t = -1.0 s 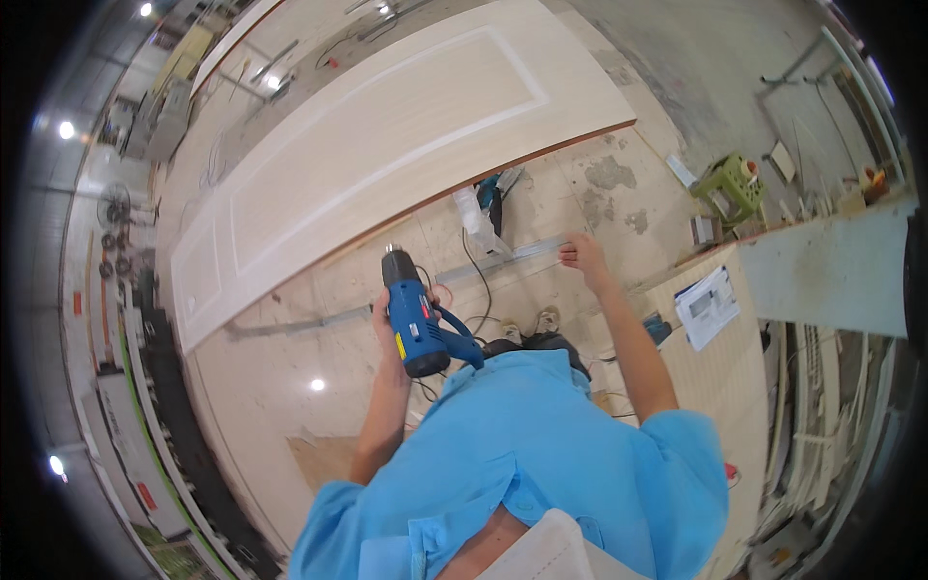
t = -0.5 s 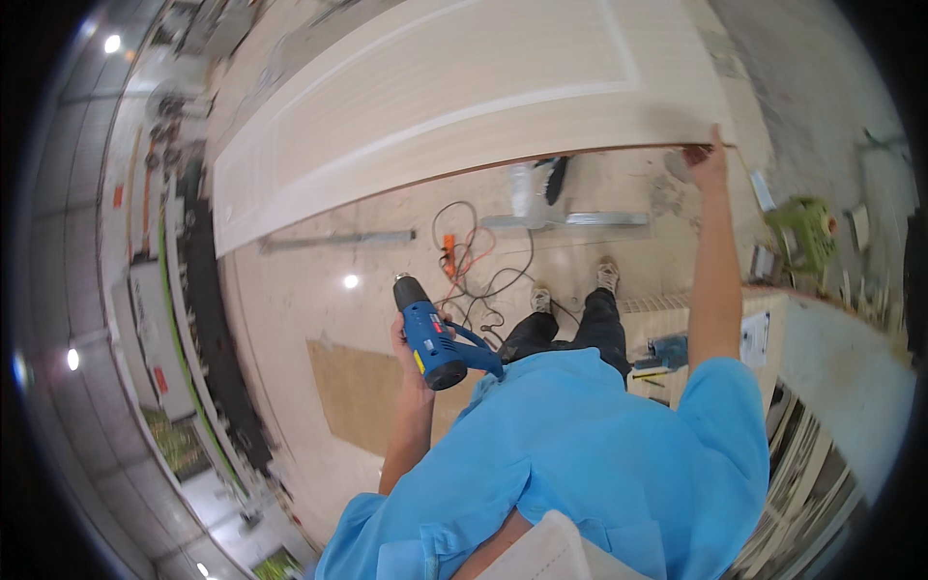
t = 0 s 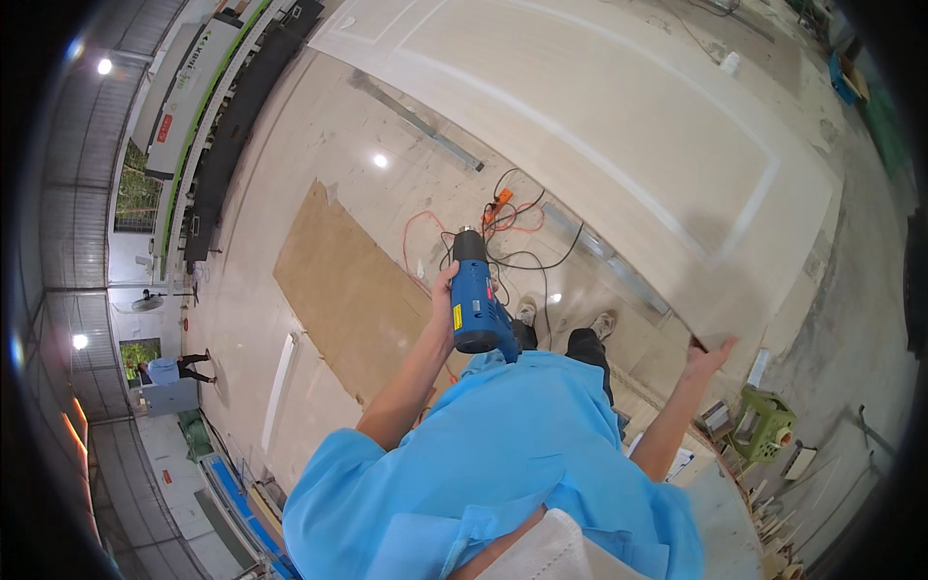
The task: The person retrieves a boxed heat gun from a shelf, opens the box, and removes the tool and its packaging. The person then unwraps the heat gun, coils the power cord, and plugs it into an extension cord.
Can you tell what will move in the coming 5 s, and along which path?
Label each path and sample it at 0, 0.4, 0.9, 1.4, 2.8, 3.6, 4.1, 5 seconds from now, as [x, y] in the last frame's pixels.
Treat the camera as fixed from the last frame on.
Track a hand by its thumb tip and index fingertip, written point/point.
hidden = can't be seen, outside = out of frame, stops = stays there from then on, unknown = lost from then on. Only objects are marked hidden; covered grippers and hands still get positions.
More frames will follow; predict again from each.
blue corded heat gun: [473, 294] [483, 274] [379, 236] [348, 196] [335, 167] [308, 133] [281, 141] [268, 119]
left hand: [456, 262]/[486, 273] [463, 239]/[493, 248] [337, 217]/[368, 212] [320, 183]/[353, 184] [367, 45]/[380, 46] [309, 104]/[322, 122] [280, 138]/[288, 133] [268, 113]/[276, 115]
right hand: [735, 336]/[728, 329] [655, 333]/[655, 331] [405, 283]/[409, 254] [352, 225]/[359, 212] [325, 175]/[330, 189] [300, 161]/[302, 155] [279, 163]/[286, 154] [263, 135]/[270, 126]

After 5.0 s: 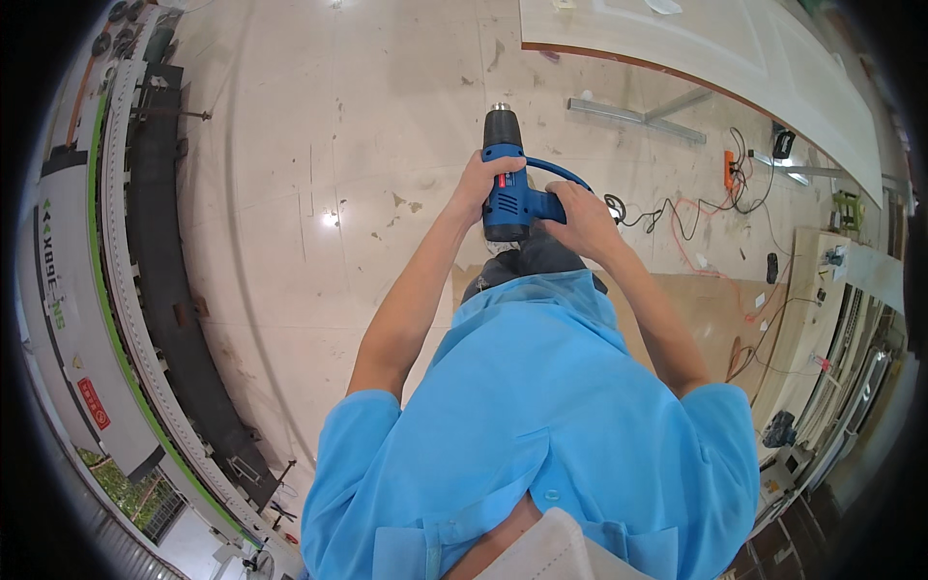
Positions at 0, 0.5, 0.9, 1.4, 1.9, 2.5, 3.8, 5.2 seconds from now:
blue corded heat gun: [505, 180] [516, 160] [537, 143] [530, 131] [523, 129] [526, 134] [529, 133] [539, 161]
left hand: [522, 159]/[514, 159] [529, 138]/[517, 152] [558, 130]/[515, 132] [552, 127]/[510, 114] [548, 124]/[508, 109] [548, 129]/[512, 113] [551, 127]/[516, 113] [511, 60]/[516, 73]
right hand: [542, 223]/[552, 190] [533, 214]/[548, 158] [533, 196]/[573, 168] [529, 168]/[518, 176] [542, 165]/[508, 168] [552, 175]/[513, 171] [546, 169]/[531, 181] [549, 186]/[551, 173]

